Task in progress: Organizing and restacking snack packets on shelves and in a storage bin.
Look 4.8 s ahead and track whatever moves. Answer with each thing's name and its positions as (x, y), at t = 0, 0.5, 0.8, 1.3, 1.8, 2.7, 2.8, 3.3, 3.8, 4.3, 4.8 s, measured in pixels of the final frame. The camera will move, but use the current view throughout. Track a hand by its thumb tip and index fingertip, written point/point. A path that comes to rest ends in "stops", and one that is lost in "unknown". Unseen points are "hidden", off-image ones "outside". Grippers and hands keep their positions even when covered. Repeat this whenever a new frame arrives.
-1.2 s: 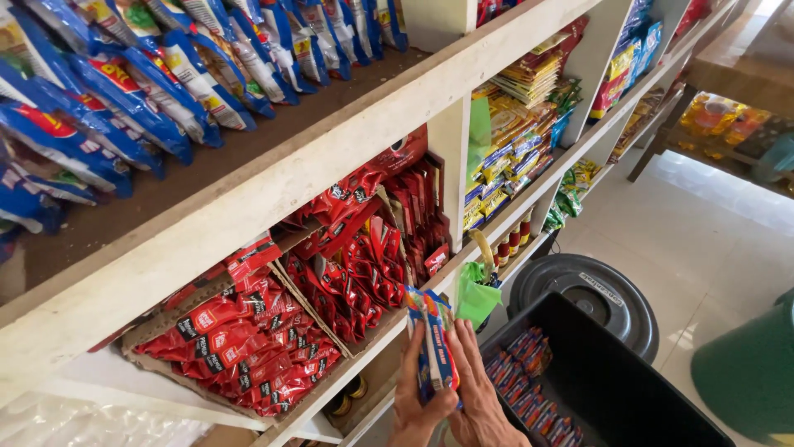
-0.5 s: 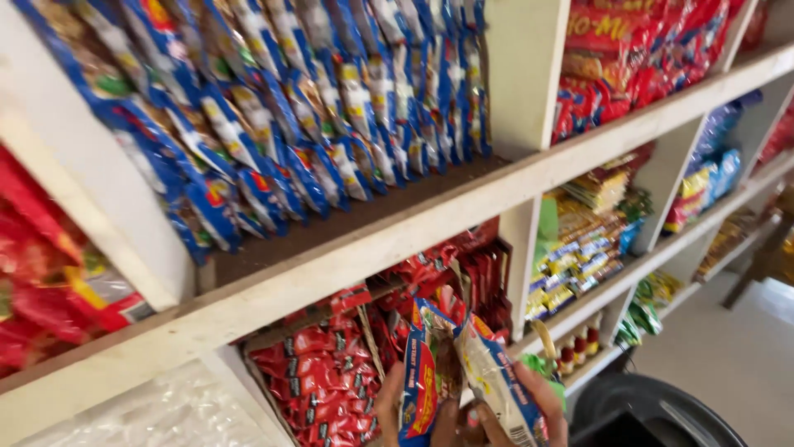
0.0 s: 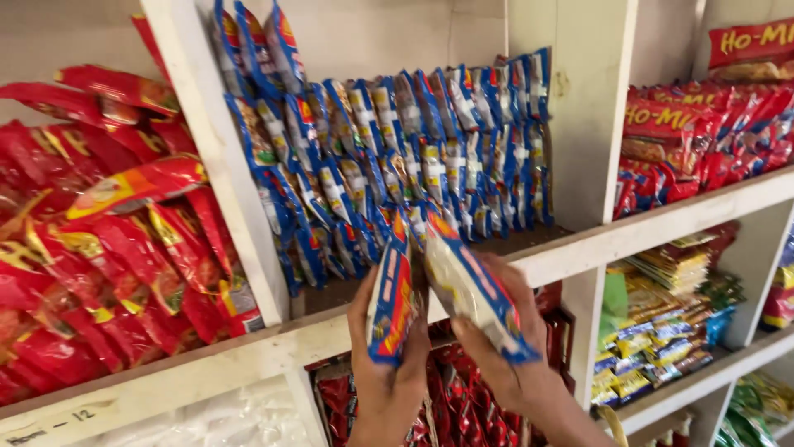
blue instant noodle packet: (473, 288) (358, 57) (321, 20) (294, 17) (292, 36) (286, 26) stops
blue instant noodle packet: (393, 293) (362, 220) (366, 185) (352, 169) (355, 165) (334, 136) (341, 131) (370, 4) (320, 10) (320, 36) (321, 37)
left hand: (420, 321)/(380, 275) (381, 244)/(355, 211) (387, 208)/(358, 167) (369, 190)/(343, 141) (372, 186)/(348, 140) (310, 151)/(321, 122) (322, 147)/(328, 111) (269, 33)/(299, 7) (334, 111)/(306, 56) (339, 114)/(308, 63) (345, 110)/(309, 56)
right hand: (465, 317)/(489, 263) (359, 67)/(374, 45) (320, 25)/(338, 1) (306, 38)/outside (279, 8)/(298, 32) (356, 189)/(346, 130) (373, 202)/(356, 121) (369, 42)/outside (317, 24)/outside (304, 26)/outside outside

